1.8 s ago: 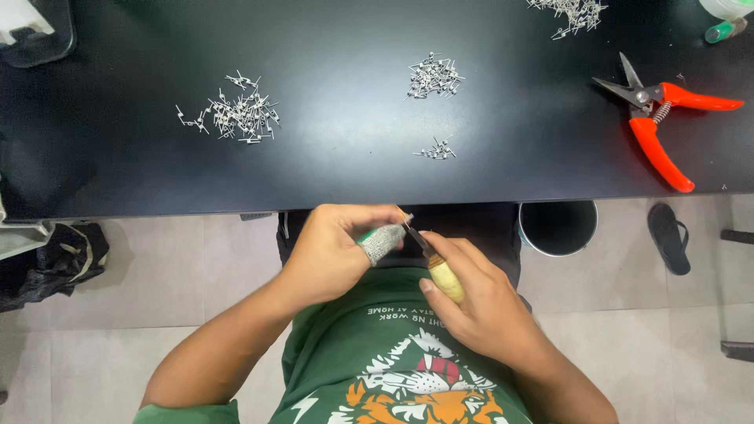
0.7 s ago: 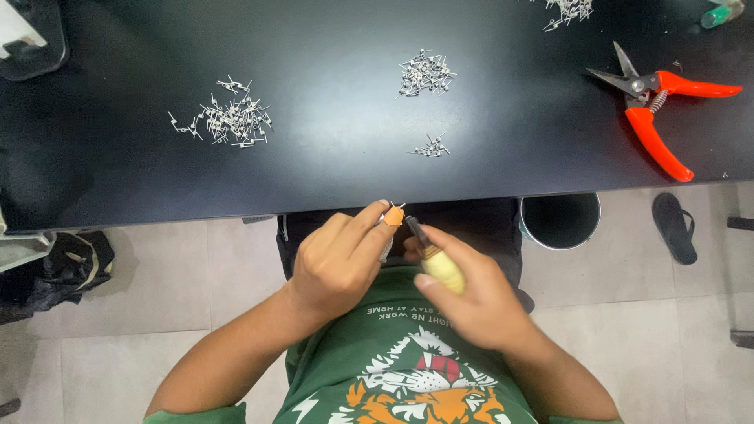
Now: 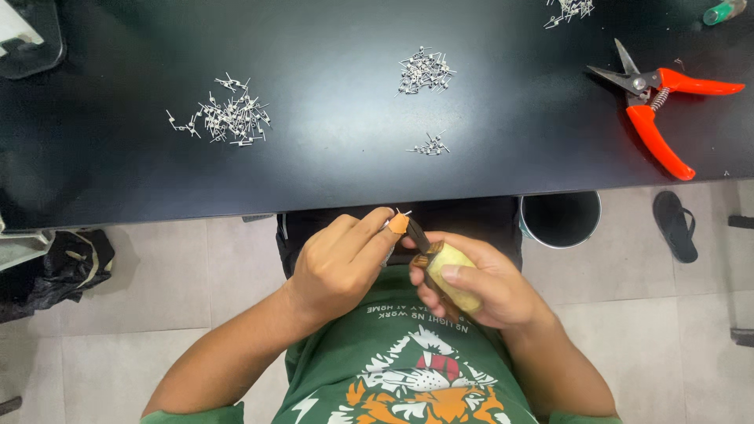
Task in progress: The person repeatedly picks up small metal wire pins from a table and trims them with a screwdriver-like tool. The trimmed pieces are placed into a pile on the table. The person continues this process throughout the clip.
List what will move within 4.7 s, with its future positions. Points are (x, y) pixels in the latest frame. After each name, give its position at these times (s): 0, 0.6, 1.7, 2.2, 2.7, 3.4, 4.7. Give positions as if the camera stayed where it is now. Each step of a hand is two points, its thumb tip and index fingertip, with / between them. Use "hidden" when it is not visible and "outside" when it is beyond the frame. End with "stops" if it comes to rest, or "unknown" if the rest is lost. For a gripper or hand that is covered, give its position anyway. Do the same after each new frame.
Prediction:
wooden-handled trimming blade: (439, 259) (435, 254) (435, 255) (439, 243) (447, 300) (424, 305) (431, 273)
small metal wire pin: (402, 213) (399, 211) (393, 218) (396, 214) (383, 318) (384, 315) (383, 301)
left hand: (382, 229)/(400, 226) (385, 229)/(396, 218) (390, 224)/(396, 219) (391, 224)/(394, 216) (373, 327)/(367, 329) (373, 307)/(366, 317) (372, 303)/(364, 304)
right hand: (446, 274)/(405, 245) (423, 273)/(420, 222) (428, 266)/(418, 224) (447, 245)/(429, 216) (449, 294)/(421, 289) (444, 303)/(419, 280) (453, 277)/(434, 256)

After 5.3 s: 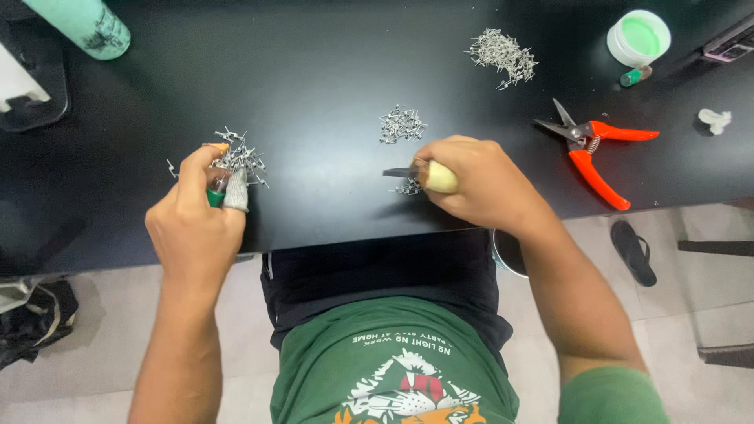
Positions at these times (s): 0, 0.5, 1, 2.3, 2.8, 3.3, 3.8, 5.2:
wooden-handled trimming blade: (424, 174) (415, 180) (419, 191) (478, 225) (472, 232) (436, 270) (429, 268) (424, 272)
small metal wire pin: hidden hidden hidden (424, 234) (425, 241) (396, 227) stops
left hand: (237, 171)/(221, 154) (345, 247)/(337, 219) (359, 193)/(360, 170) (402, 242)/(416, 239) (382, 250)/(418, 241) (393, 248)/(400, 223) (398, 248)/(405, 223) (369, 251)/(392, 225)
right hand: (427, 184)/(415, 168) (420, 186)/(413, 170) (422, 203)/(418, 184) (421, 236)/(444, 217) (422, 243)/(441, 222) (415, 290)/(422, 242) (414, 285)/(417, 241) (414, 287)/(415, 243)

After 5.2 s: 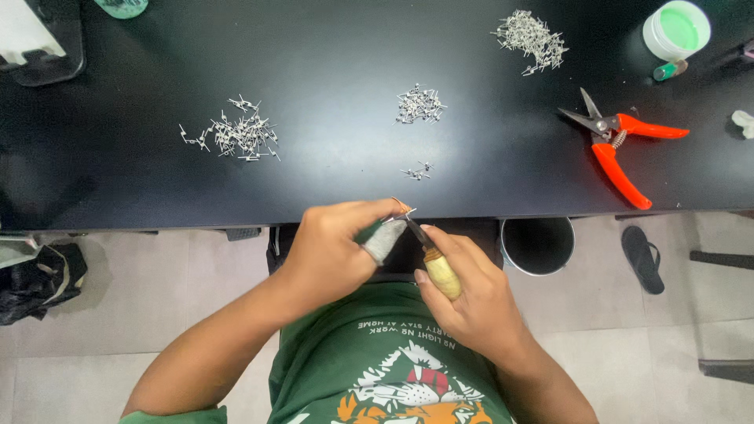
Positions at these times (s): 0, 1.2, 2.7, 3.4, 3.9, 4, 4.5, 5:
wooden-handled trimming blade: (434, 258) (440, 255) (442, 275) (440, 305) (438, 297) (438, 290) (440, 254) (420, 262)
small metal wire pin: (406, 214) (405, 215) hidden (377, 324) (379, 315) (377, 313) (399, 218) (397, 217)
left hand: (379, 233)/(405, 208) (396, 236)/(395, 212) (387, 273)/(380, 269) (369, 322)/(359, 329) (364, 313)/(355, 317) (359, 324)/(358, 316) (364, 226)/(393, 227) (386, 235)/(403, 218)
right hand: (421, 273)/(426, 228) (427, 274)/(427, 228) (451, 279)/(432, 250) (444, 297)/(419, 295) (445, 303)/(423, 282) (448, 293)/(433, 272) (421, 280)/(428, 229) (406, 282)/(407, 234)

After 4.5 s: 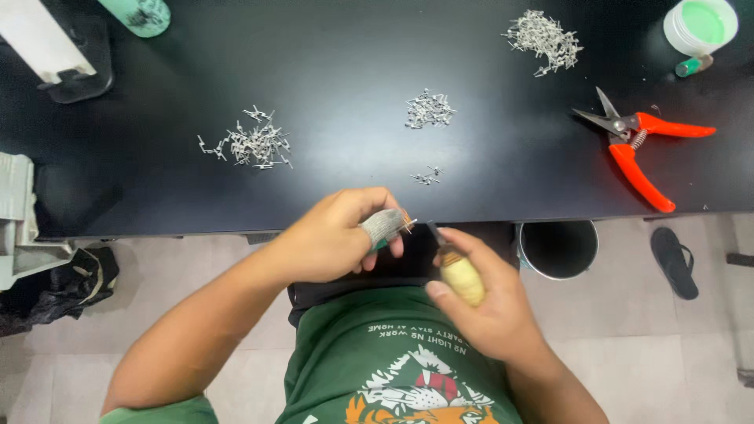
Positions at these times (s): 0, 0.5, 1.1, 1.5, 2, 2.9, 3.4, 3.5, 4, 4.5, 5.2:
wooden-handled trimming blade: (451, 259) (431, 268) (432, 270) (430, 270) (434, 271) (440, 266) (430, 267) (431, 267) (426, 270) (454, 277) (467, 300)
small metal wire pin: (409, 224) (406, 223) (410, 227) (408, 228) (401, 221) (402, 221) (397, 225) (395, 233) (390, 237) (394, 259) (404, 311)
left hand: (374, 232)/(402, 233) (395, 241)/(413, 224) (399, 243)/(416, 236) (393, 241)/(413, 230) (398, 239)/(402, 225) (353, 246)/(396, 229) (357, 250)/(392, 231) (376, 257)/(384, 228) (388, 249)/(391, 238) (392, 296)/(396, 290) (395, 318)/(392, 320)
right hand: (432, 285)/(439, 235) (417, 288)/(417, 239) (420, 288)/(424, 241) (417, 291)/(419, 242) (426, 293)/(424, 243) (432, 288)/(421, 239) (423, 289)/(416, 242) (424, 289)/(414, 243) (424, 286)/(410, 245) (462, 272)/(444, 256) (470, 301)/(444, 285)

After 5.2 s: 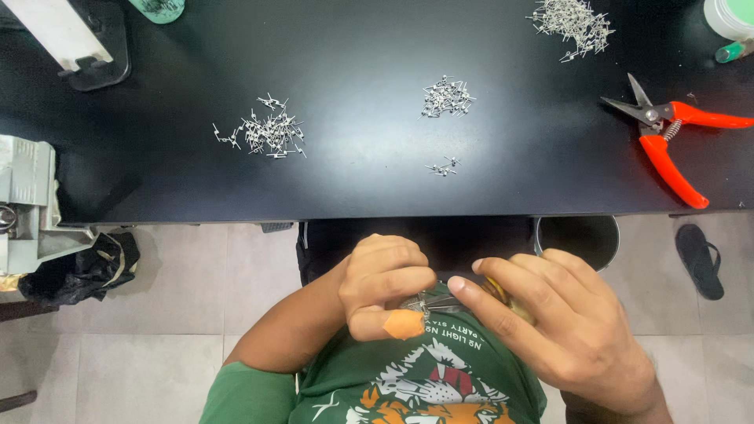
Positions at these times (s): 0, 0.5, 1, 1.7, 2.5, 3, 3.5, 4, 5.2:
wooden-handled trimming blade: (485, 297) (477, 296) (479, 295) (484, 285) (449, 265) (435, 280) (442, 274) (532, 218) (463, 252)
left hand: (411, 314)/(408, 315) (415, 298)/(408, 303) (417, 293)/(405, 305) (417, 288)/(397, 303) (252, 144)/(245, 106) (385, 137)/(405, 119) (382, 145)/(408, 126) (423, 176)/(451, 153) (425, 229)/(436, 202)
right hand: (488, 298)/(462, 281) (503, 295)/(473, 276) (499, 292)/(474, 275) (500, 285)/(486, 263) (455, 282)/(441, 267) (446, 298)/(433, 277) (443, 290)/(430, 270) (466, 233)/(493, 204) (442, 271)/(451, 222)

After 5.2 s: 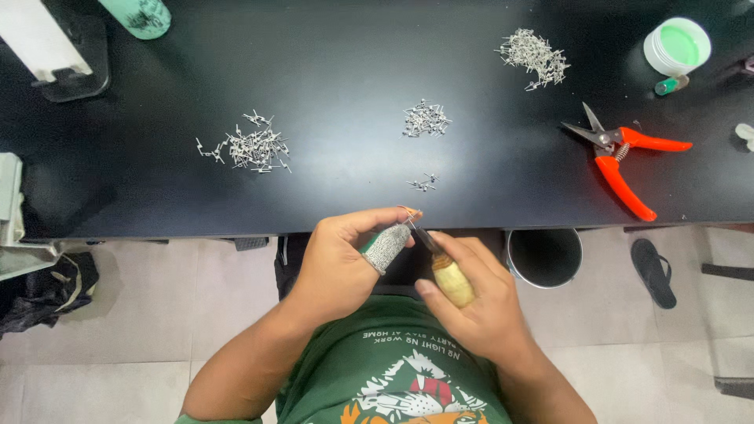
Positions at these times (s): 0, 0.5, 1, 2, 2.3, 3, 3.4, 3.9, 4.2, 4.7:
small metal wire pin: (409, 216) (416, 221) (420, 211) (412, 218) (411, 214) (406, 210) (402, 215) (397, 227) (401, 225) hidden
left hand: (407, 241)/(417, 216) (414, 242)/(425, 217) (402, 214)/(410, 207) (386, 233)/(407, 216) (388, 239)/(418, 226) (394, 234)/(405, 211) (396, 236)/(399, 222) (406, 245)/(392, 215) (400, 226)/(404, 232) (393, 243)/(391, 235)
right hand: (423, 282)/(431, 235) (424, 279)/(430, 234) (428, 280)/(435, 233) (426, 278)/(431, 233) (426, 278)/(430, 233) (424, 279)/(424, 233) (428, 280)/(428, 233) (429, 280)/(427, 237) (428, 280)/(424, 238) (456, 266)/(445, 234)

